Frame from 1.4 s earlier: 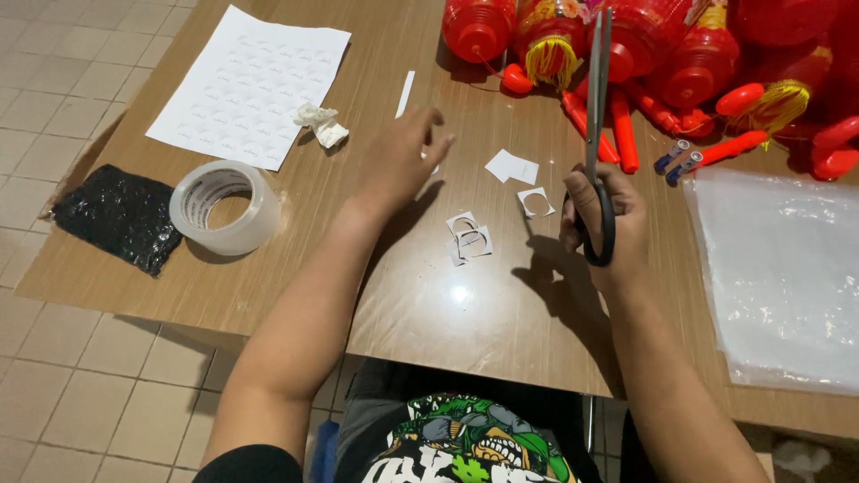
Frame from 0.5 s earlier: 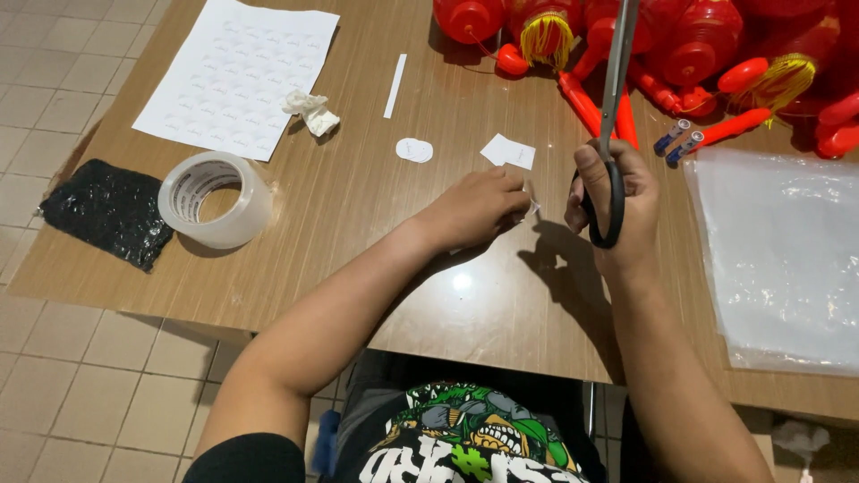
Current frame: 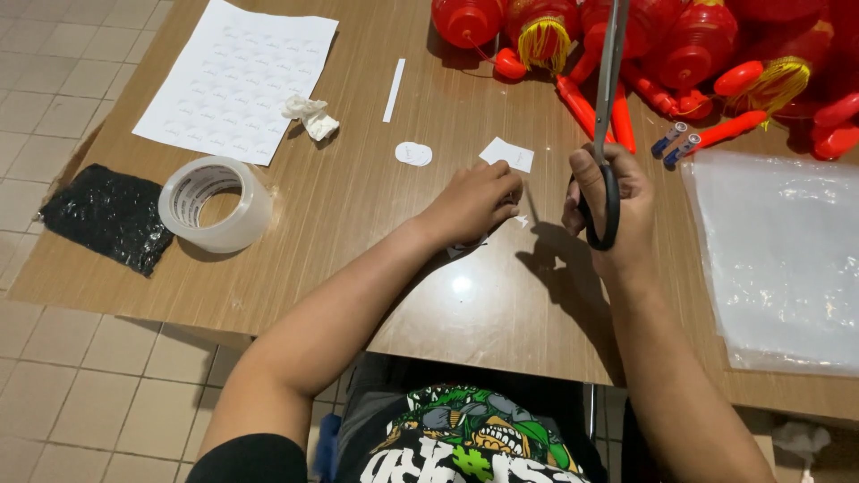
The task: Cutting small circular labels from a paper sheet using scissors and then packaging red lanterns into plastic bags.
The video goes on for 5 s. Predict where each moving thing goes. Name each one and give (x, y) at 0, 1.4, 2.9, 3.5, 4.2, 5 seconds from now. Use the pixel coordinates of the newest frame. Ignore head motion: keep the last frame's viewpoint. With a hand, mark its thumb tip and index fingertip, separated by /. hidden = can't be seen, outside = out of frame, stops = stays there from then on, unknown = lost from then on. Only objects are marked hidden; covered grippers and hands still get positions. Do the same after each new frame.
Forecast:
black-handled scissors: (601, 134) (603, 129) (606, 120) (553, 145) (583, 124) (520, 170)
small printed paper label: (517, 158) (523, 161) (544, 176) (521, 185) (504, 153) (483, 119)
left hand: (516, 210)/(519, 197) (525, 177)/(517, 155) (547, 200)/(558, 157) (525, 195)/(523, 177) (504, 158)/(510, 161) (495, 123)/(492, 134)
right hand: (580, 150)/(577, 159) (574, 150)/(577, 157) (561, 159)/(582, 150) (523, 194)/(544, 161) (546, 170)/(567, 151) (499, 213)/(509, 187)

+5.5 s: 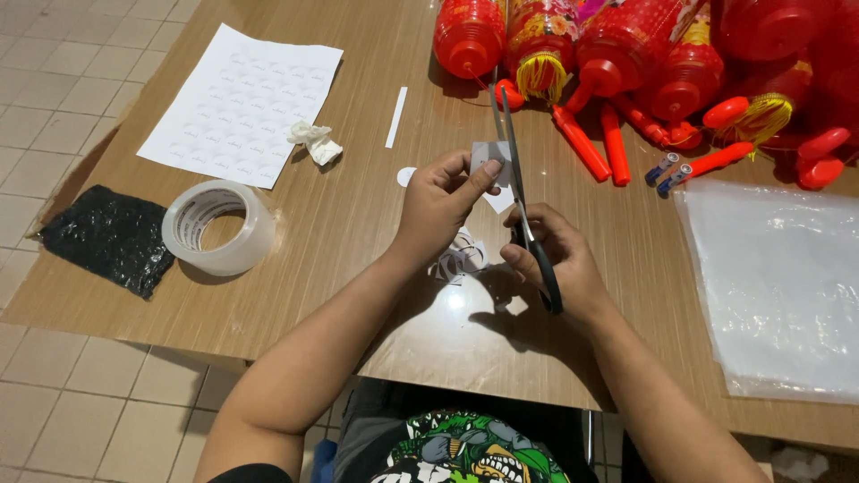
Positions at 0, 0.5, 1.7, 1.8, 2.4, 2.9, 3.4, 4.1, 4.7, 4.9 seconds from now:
small printed paper label: (490, 161) (492, 165) (477, 166) (476, 166) (471, 165) (463, 162) (471, 168) (466, 168) (463, 160) (460, 159)
left hand: (496, 161)/(495, 177) (500, 165)/(497, 186) (488, 174)/(486, 181) (488, 173)/(485, 183) (485, 171)/(480, 184) (476, 159)/(473, 174) (484, 164)/(478, 187) (482, 164)/(475, 183) (476, 161)/(470, 175) (473, 155)/(466, 172)

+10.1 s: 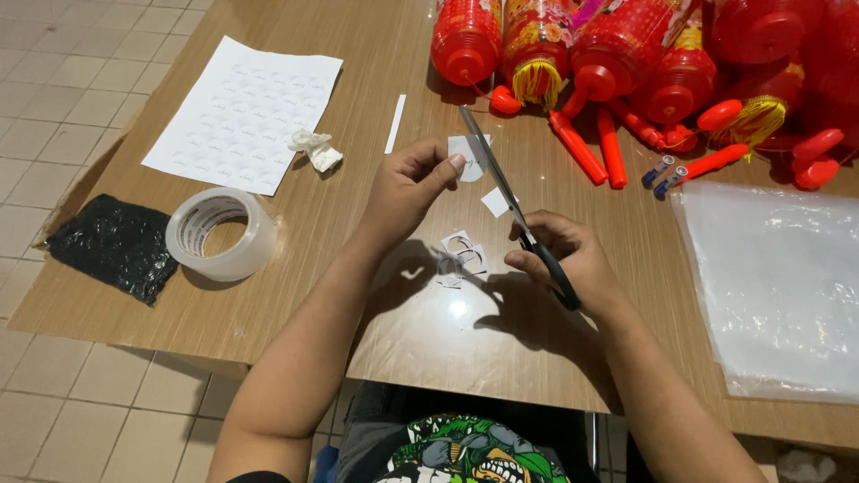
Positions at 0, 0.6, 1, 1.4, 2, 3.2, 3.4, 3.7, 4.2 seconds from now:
left hand: (463, 156)/(458, 181) (459, 152)/(461, 166) (449, 141)/(455, 153) (460, 150)/(464, 159) (459, 152)/(460, 175) (470, 159)/(466, 187) (473, 166)/(469, 192) (472, 162)/(467, 190) (464, 156)/(461, 181)

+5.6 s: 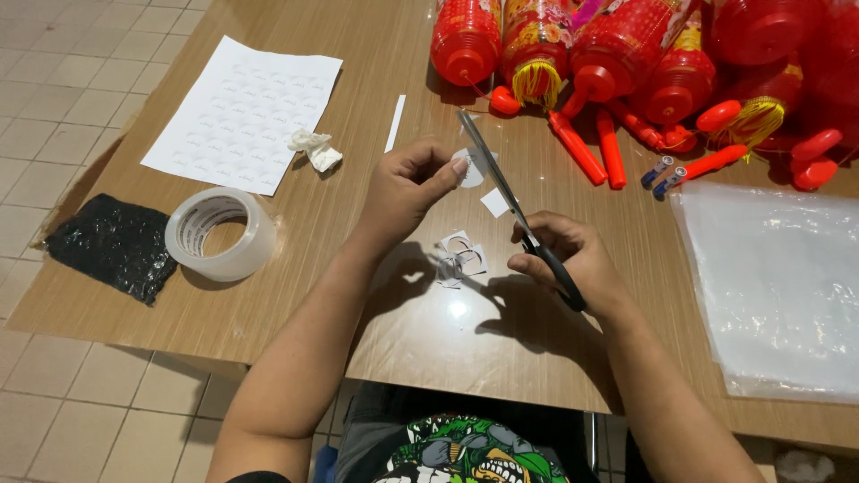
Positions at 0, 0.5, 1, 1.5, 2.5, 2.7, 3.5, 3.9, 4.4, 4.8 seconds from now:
black-handled scissors: (518, 215) (516, 215) (512, 218) (514, 215) (511, 217) (510, 220) (554, 190) (566, 176) (567, 179) (574, 175)
small printed paper label: (467, 168) (471, 173) (465, 175) (465, 164) (462, 176) (458, 178) (408, 186) stops
left hand: (467, 163)/(461, 178) (471, 166)/(461, 189) (467, 165)/(461, 180) (469, 162)/(465, 183) (468, 177)/(456, 192) (465, 179)/(449, 194) (407, 186)/(392, 157) (504, 215)/(499, 199) (496, 208)/(498, 201) (497, 196)/(506, 181)
right hand: (508, 261)/(510, 236) (507, 265)/(509, 232) (504, 267)/(504, 238) (504, 266)/(507, 236) (504, 269)/(505, 239) (502, 271)/(503, 240) (530, 214)/(541, 209) (539, 202)/(555, 201) (539, 200)/(556, 201) (546, 194)/(561, 200)

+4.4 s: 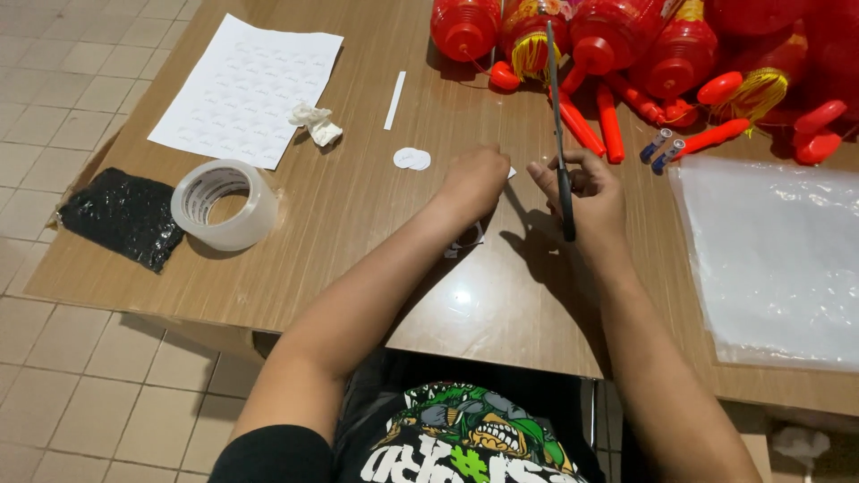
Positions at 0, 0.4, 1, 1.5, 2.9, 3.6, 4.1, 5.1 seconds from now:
black-handled scissors: (560, 145) (567, 141) (557, 140) (568, 130) (524, 175) stops
small white paper square: (509, 173) (506, 170) (501, 164) (514, 160) (453, 228) stops
narrow white paper strip: (395, 101) (395, 101) (395, 101) (395, 101) (395, 101) (395, 101) (395, 78) (459, 127)
left hand: (494, 183)/(496, 176) (494, 170)/(504, 154) (513, 156)/(517, 136) (522, 164)/(522, 170) (441, 182)/(437, 163) (387, 119)/(385, 117) (377, 111)/(386, 110) (436, 143)/(422, 140)
right hand: (531, 166)/(549, 169) (538, 160)/(554, 167) (513, 179)/(540, 158) (528, 172)/(554, 149) (528, 210)/(537, 173) (539, 211)/(546, 182) (539, 212)/(544, 183) (539, 213)/(541, 192)

